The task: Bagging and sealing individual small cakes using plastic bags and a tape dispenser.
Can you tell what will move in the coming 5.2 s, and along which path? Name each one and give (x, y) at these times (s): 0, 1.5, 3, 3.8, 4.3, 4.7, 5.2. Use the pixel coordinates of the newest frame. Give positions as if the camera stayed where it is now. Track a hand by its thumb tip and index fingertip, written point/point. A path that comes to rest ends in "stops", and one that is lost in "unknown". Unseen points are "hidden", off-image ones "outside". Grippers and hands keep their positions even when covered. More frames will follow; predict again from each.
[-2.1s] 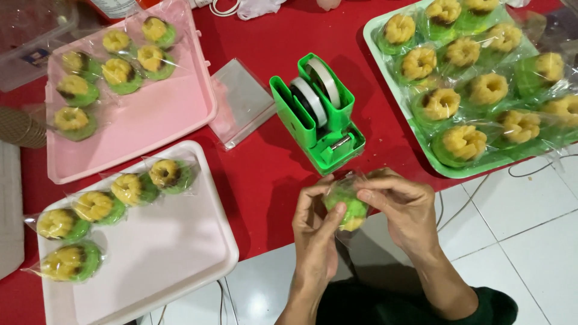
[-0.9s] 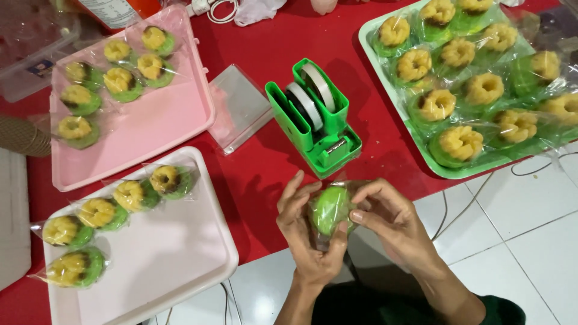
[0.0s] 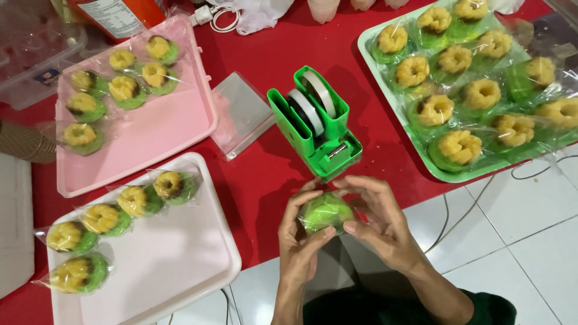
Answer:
yellow and green cake in a clear bag: (325, 213) (301, 210) (322, 209) (327, 210) (333, 214) (339, 219) (333, 217)
left hand: (335, 228)/(320, 193) (308, 221)/(294, 191) (330, 216)/(318, 187) (344, 221)/(331, 189) (357, 227)/(340, 191) (356, 233)/(347, 198) (337, 247)/(309, 194)
right hand: (345, 224)/(348, 182) (347, 161)/(344, 172) (357, 248)/(374, 248) (347, 210)/(355, 202) (356, 218)/(343, 196) (358, 223)/(359, 192) (350, 243)/(323, 193)

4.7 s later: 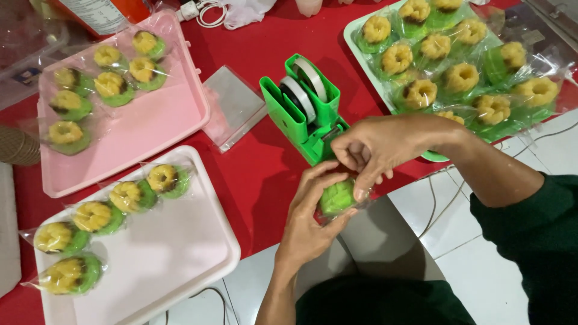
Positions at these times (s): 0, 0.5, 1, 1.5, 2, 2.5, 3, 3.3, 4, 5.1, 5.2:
yellow and green cake in a clear bag: (338, 198) (333, 196) (312, 207) (303, 210) (218, 226) (135, 253) (104, 249) (85, 255) hidden hidden (100, 251)
yellow and green cake in a clear bag: (68, 135) (68, 135) (68, 135) (68, 135) (68, 135) (68, 135) (68, 135) (68, 135) (63, 133) (116, 134) (202, 151)
left hand: (355, 210)/(346, 176) (337, 224)/(309, 172) (300, 208)/(298, 191) (281, 213)/(263, 178) (232, 236)/(196, 218) (155, 260)/(90, 259) (120, 261)/(79, 265) (107, 237)/(36, 237) (75, 137)/(13, 111) (108, 142)/(90, 111) (192, 164)/(173, 128)
right hand: (357, 201)/(355, 173) (350, 219)/(321, 175) (321, 232)/(303, 186) (314, 232)/(293, 187) (279, 232)/(267, 175) (293, 208)/(284, 178) (295, 207)/(285, 181) (309, 201)/(300, 181) (314, 187)/(305, 176) (305, 193)/(298, 162) (292, 196)/(291, 144)

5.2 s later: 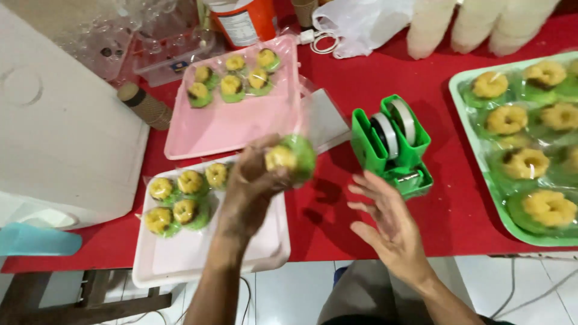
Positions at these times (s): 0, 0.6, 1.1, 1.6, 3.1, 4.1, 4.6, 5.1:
yellow and green cake in a clear bag: (289, 159) (384, 220) (376, 219) (373, 234) (382, 260) (391, 289) (398, 295) (397, 286)
left hand: (284, 169)/(275, 135) (353, 202)/(380, 200) (346, 199)/(359, 191) (349, 207)/(356, 201) (361, 222)/(365, 237) (373, 236)/(400, 248) (379, 238)/(407, 250) (386, 243)/(390, 254)
right hand: (356, 222)/(368, 176) (405, 232)/(393, 192) (389, 243)/(398, 236) (426, 243)/(418, 234) (384, 176)/(385, 186) (420, 203)/(408, 210) (415, 224)/(419, 235) (406, 212)/(407, 216)

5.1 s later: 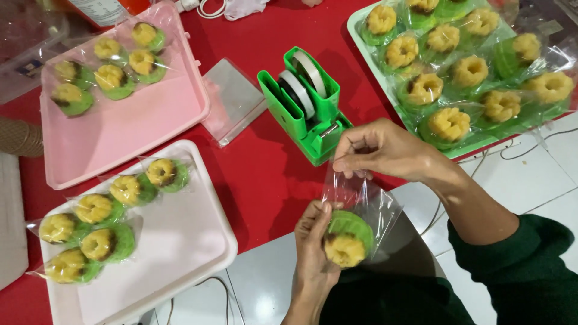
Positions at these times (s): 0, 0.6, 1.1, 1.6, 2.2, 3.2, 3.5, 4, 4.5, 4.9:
yellow and green cake in a clear bag: (348, 240) (353, 241) (339, 229) (342, 224) (357, 221) (368, 224) (373, 226) (383, 217) (369, 215) (362, 212)
left hand: (326, 204)/(333, 213) (336, 206)/(339, 213) (312, 203)/(318, 208) (307, 201)/(322, 203) (315, 201)/(322, 206) (328, 186)/(338, 196) (344, 187)/(341, 193) (343, 195)/(367, 200) (379, 219)/(359, 202) (372, 216)/(352, 200)
right hand: (336, 168)/(338, 172) (331, 174)/(316, 148) (369, 184)/(347, 172) (367, 184)/(351, 188) (376, 177)/(358, 185) (384, 176)/(366, 193) (388, 180)/(367, 199) (394, 173)/(373, 193) (366, 179)/(360, 156) (370, 196)/(367, 181)

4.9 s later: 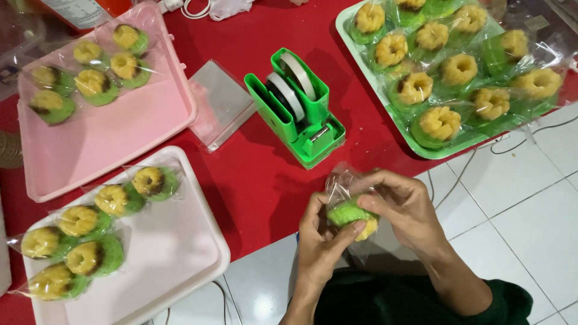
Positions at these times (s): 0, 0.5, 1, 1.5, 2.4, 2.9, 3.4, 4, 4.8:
yellow and green cake in a clear bag: (353, 218) (355, 211) (357, 210) (343, 205) (307, 213) (298, 218) (293, 213) (311, 215) (313, 213)
left hand: (363, 224)/(343, 207) (346, 208)/(336, 197) (341, 205)/(332, 218) (349, 217)/(322, 193) (308, 219)/(297, 193) (299, 220)/(292, 199) (295, 215)/(290, 198) (320, 214)/(313, 205) (325, 210)/(318, 205)
right hand: (361, 202)/(358, 187) (364, 188)/(363, 193) (361, 189)/(362, 195) (361, 199)/(356, 182) (335, 144)/(332, 131) (308, 121)/(312, 130) (340, 142)/(339, 150) (356, 249)/(377, 244) (334, 211)/(334, 200)

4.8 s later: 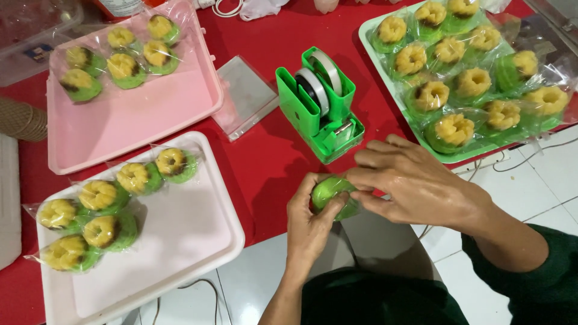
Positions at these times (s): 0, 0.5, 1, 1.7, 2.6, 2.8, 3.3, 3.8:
yellow and green cake in a clear bag: (333, 198) (337, 196) (347, 200) (366, 201) (361, 193) (365, 199) (356, 194) (323, 196)
left hand: (346, 194)/(339, 190) (360, 205)/(341, 187) (365, 209)/(352, 184) (378, 217)/(383, 193) (371, 212)/(370, 194) (363, 216)/(374, 206) (359, 208)/(370, 203) (325, 229)/(281, 168)
right hand: (354, 197)/(354, 187) (353, 189)/(380, 187) (376, 194)/(387, 189) (387, 200)/(384, 196) (383, 184)/(376, 187) (381, 190)/(367, 172) (374, 199)/(350, 138) (337, 218)/(310, 155)

